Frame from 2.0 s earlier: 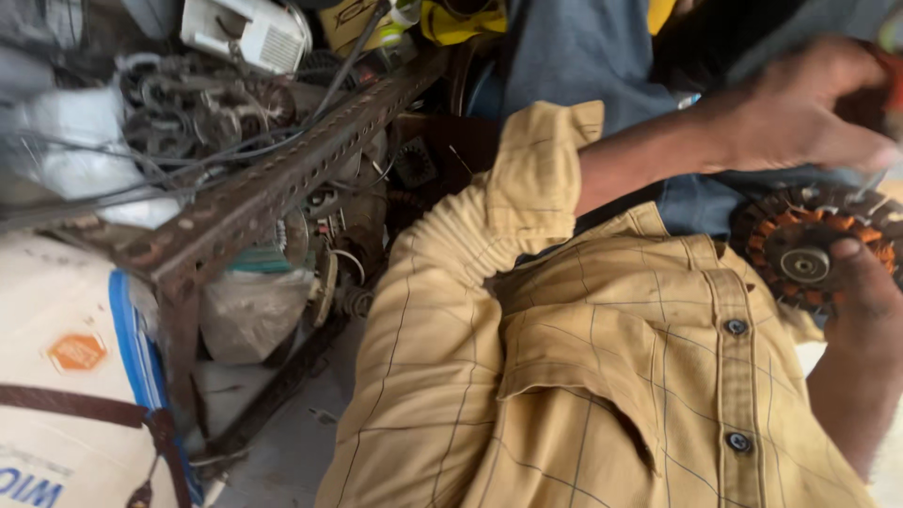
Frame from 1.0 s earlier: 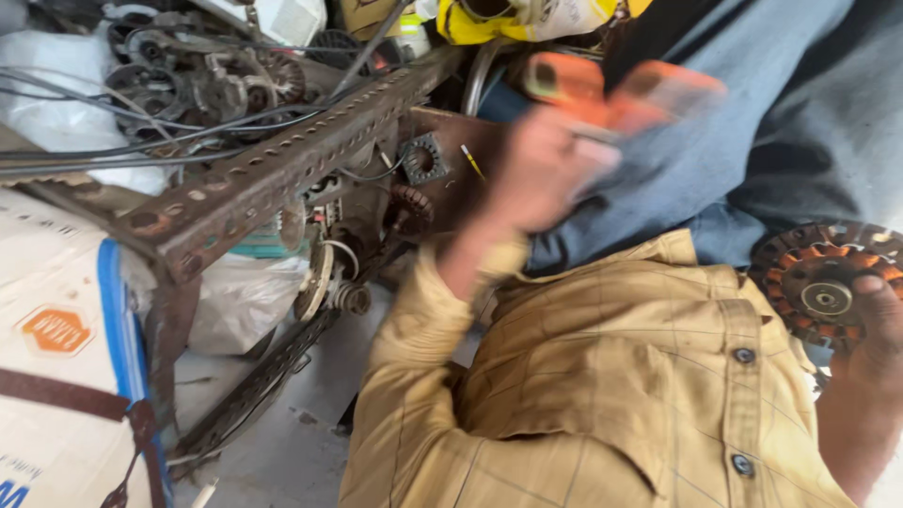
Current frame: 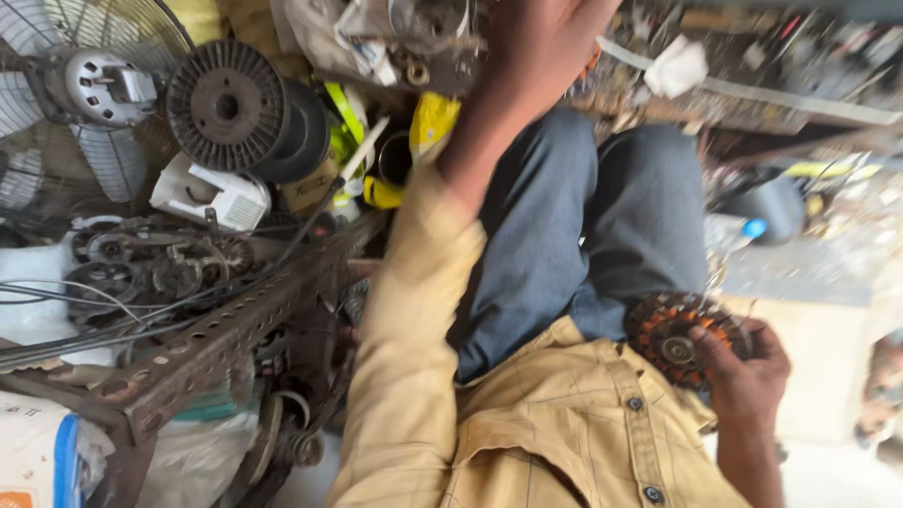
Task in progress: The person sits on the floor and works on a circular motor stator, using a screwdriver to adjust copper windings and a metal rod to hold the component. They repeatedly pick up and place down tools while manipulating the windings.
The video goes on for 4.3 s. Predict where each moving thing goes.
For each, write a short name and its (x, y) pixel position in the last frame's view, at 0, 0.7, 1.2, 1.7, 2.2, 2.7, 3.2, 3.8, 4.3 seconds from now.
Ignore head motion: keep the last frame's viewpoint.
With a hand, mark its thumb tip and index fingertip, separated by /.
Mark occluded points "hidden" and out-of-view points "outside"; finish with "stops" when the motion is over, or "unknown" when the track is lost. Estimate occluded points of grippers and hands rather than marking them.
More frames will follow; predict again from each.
round motor stator with copper windings: (683, 341) (691, 335) (706, 353) (711, 357) (725, 370) (725, 378) (720, 376) (712, 358) (715, 356)
yellow tester screwdriver: hidden (417, 260) (659, 298) (715, 312) (779, 328) (794, 341) (780, 332) (703, 320) (675, 357)
left hand: (584, 57)/(570, 43) (423, 271)/(420, 257) (693, 315)/(679, 297) (755, 332)/(740, 308) (803, 357)/(813, 325) (804, 361)/(833, 332) (800, 358)/(821, 333) (748, 344)/(762, 316) (725, 358)/(749, 346)
right hand: (704, 330)/(726, 326) (699, 329)/(729, 326) (703, 363)/(725, 351) (718, 373)/(725, 355) (720, 379)/(726, 357) (714, 379)/(723, 360) (709, 379)/(717, 355) (711, 372)/(720, 353) (713, 371)/(720, 352)

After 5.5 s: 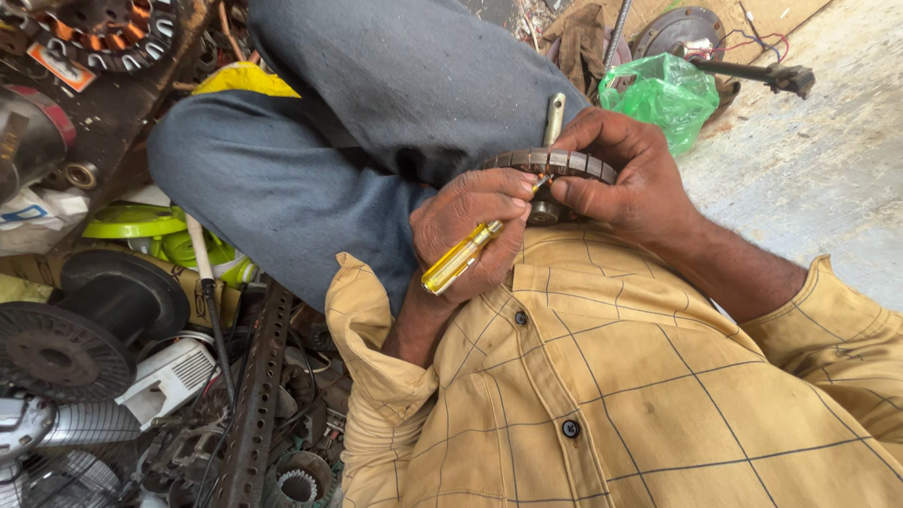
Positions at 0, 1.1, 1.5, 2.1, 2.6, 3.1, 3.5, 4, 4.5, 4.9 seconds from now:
yellow tester screwdriver: (473, 247) (470, 236) (476, 230) (452, 191) (484, 216) (511, 291) (570, 230) stops
small white insulation piece: hidden hidden hidden hidden hidden hidden hidden hidden (526, 172) (552, 179)
left hand: (526, 206)/(516, 206) (525, 197)/(513, 200) (527, 198)/(516, 198) (512, 194)/(490, 176) (524, 201)/(512, 199) (550, 241)/(553, 222) (573, 390)/(588, 367) (499, 466)/(516, 458) (508, 188)/(514, 171) (538, 200)/(550, 181)
right hand: (561, 190)/(560, 161) (558, 195)/(566, 164) (562, 192)/(571, 162) (558, 205)/(564, 173) (557, 208)/(564, 177) (567, 202)/(571, 173) (579, 201)/(585, 169) (583, 188)/(592, 155) (570, 186)/(577, 155) (565, 195)/(571, 163)

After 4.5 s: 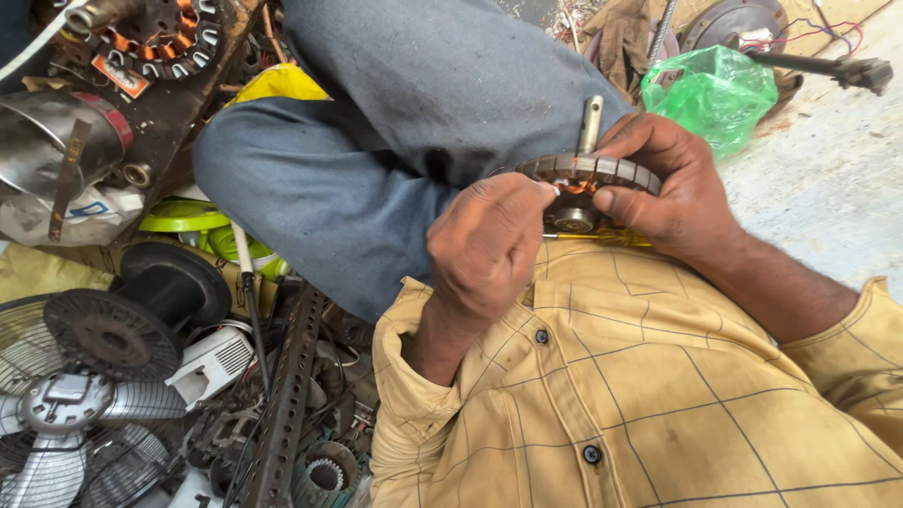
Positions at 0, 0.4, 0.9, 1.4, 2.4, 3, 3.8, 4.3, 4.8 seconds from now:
yellow tester screwdriver: (600, 237) (600, 237) (600, 237) (600, 237) (600, 237) (600, 237) (473, 197) (512, 278) (503, 256)
small white insulation piece: (552, 188) (578, 195) (585, 199) (587, 197) (571, 203) hidden hidden hidden hidden
left hand: (534, 203)/(539, 187) (564, 214)/(575, 196) (564, 217)/(579, 201) (583, 225)/(586, 204) (561, 199)/(557, 168) (548, 213)/(575, 188) (467, 248)/(465, 231) (536, 228)/(536, 214) (537, 221)/(533, 202)
right hand: (599, 199)/(606, 168) (594, 208)/(600, 177) (590, 212)/(594, 183) (589, 213)/(593, 181) (577, 206)/(587, 183) (581, 207)/(594, 171) (599, 202)/(589, 146) (594, 196)/(586, 161) (595, 198)/(588, 151)

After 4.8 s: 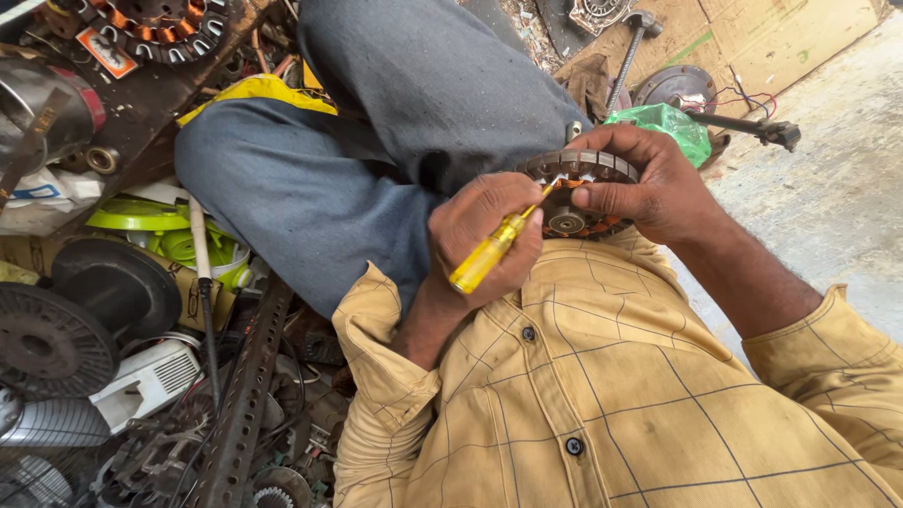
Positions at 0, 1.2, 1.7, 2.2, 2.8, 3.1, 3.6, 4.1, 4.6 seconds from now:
round motor stator with copper windings: (573, 195) (573, 180) (569, 195) (565, 194) (558, 187) (555, 193) (553, 182) (553, 186) (544, 192)
yellow tester screwdriver: (497, 246) (525, 275) (455, 242) (506, 156) (543, 252) (472, 151) (531, 237) (564, 249) (564, 249)
left hand: (532, 212)/(532, 192) (561, 225)/(568, 203) (523, 215)/(508, 202) (555, 168)/(536, 149) (567, 215)/(562, 199) (522, 161)/(503, 143) (546, 207)/(544, 194) (561, 272)/(561, 265) unknown
right hand: (579, 198)/(573, 155) (571, 200)/(578, 158) (565, 211)/(562, 159) (580, 197)/(578, 168) (568, 205)/(566, 174) (570, 199)/(568, 171) (559, 204)/(554, 174) (580, 189)/(574, 158) (570, 177)/(564, 146)

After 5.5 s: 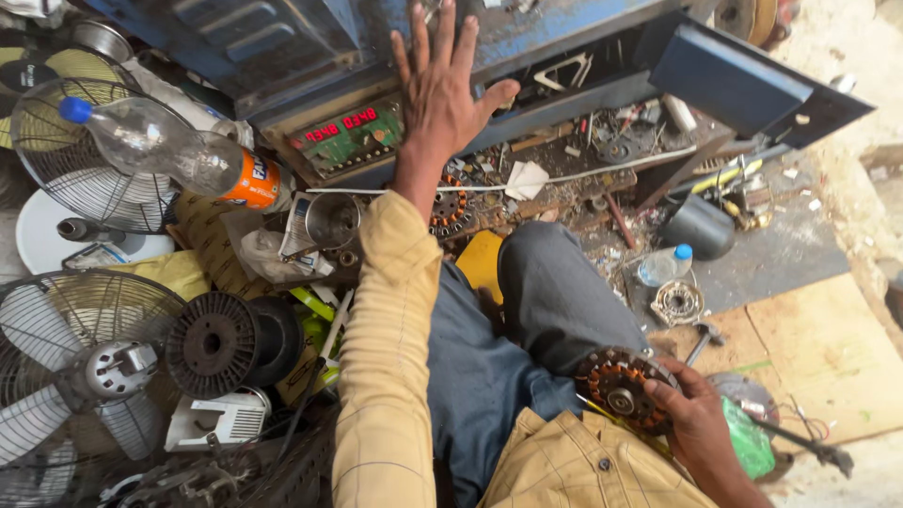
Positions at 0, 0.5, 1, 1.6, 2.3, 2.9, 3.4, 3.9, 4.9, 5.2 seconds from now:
round motor stator with copper windings: (625, 391) (634, 392) (645, 397) (646, 392) (648, 393) (648, 388) (649, 394) (652, 405) (636, 396) (641, 395)
yellow tester screwdriver: (614, 419) (614, 419) (614, 419) (614, 419) (614, 419) (614, 419) (614, 419) (614, 419) (614, 419) (667, 452)
small white insulation piece: hidden hidden (629, 367) (649, 383) (653, 385) (649, 391) (646, 396) hidden hidden hidden
left hand: (509, 88)/(471, 26) (550, 270)/(552, 265) (626, 381)/(628, 366) (630, 392)/(644, 384) (635, 390)/(650, 382) (659, 403)/(656, 398) (645, 392)/(644, 364) (639, 388)/(647, 366) (626, 446)/(625, 445) (623, 443)/(615, 443)
right hand: (653, 390)/(652, 370) (659, 398)/(655, 383) (660, 406)/(661, 387) (651, 407)/(650, 386) (652, 408)/(650, 388) (654, 407)/(655, 388) (650, 406)/(657, 390) (647, 411)/(660, 392) (644, 401)/(663, 383) (646, 397)/(665, 379)

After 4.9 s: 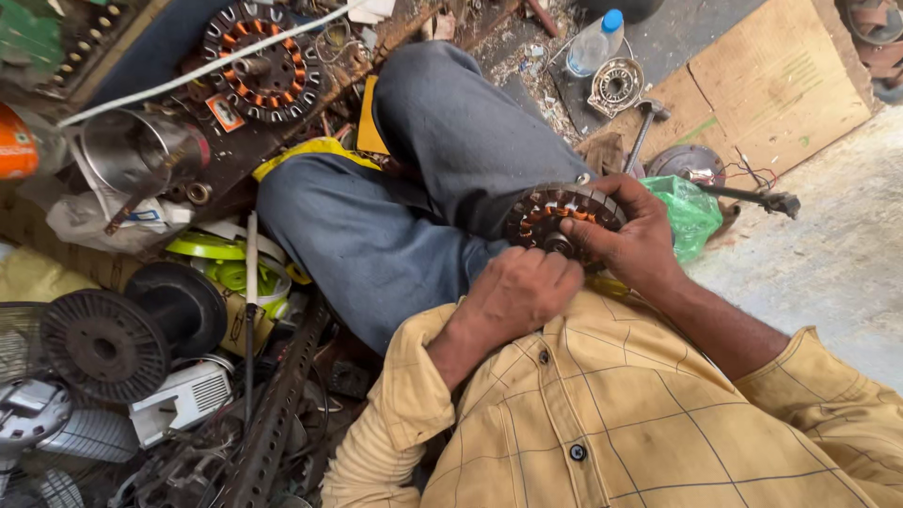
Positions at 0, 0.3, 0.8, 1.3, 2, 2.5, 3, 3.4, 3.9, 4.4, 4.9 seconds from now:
round motor stator with copper windings: (563, 226) (567, 224) (567, 222) (577, 215) (567, 228) (594, 227) (588, 227) (568, 222) (567, 229) (565, 224) (573, 237)
yellow tester screwdriver: (604, 284) (600, 276) (491, 246) (544, 267) (487, 204) (554, 182) (545, 181) (553, 272) (506, 180) (564, 283) (607, 283)
left hand: (561, 285)/(559, 284) (558, 282)/(550, 284) (535, 233)/(525, 221) (568, 230)/(572, 217) (531, 219)/(510, 187) (581, 210)/(566, 187) (576, 207)/(564, 186) (578, 237)/(571, 221) (545, 199)/(526, 186) (577, 244)/(569, 236) (563, 294)/(564, 293)
right hand: (571, 229)/(587, 201) (572, 224)/(589, 197) (567, 227)/(584, 203) (571, 229)/(583, 201) (570, 245)/(577, 210) (581, 237)/(580, 212) (580, 239)/(577, 217) (575, 238)/(572, 215) (578, 237)/(573, 216) (578, 235)/(575, 213) (601, 238)/(596, 216)

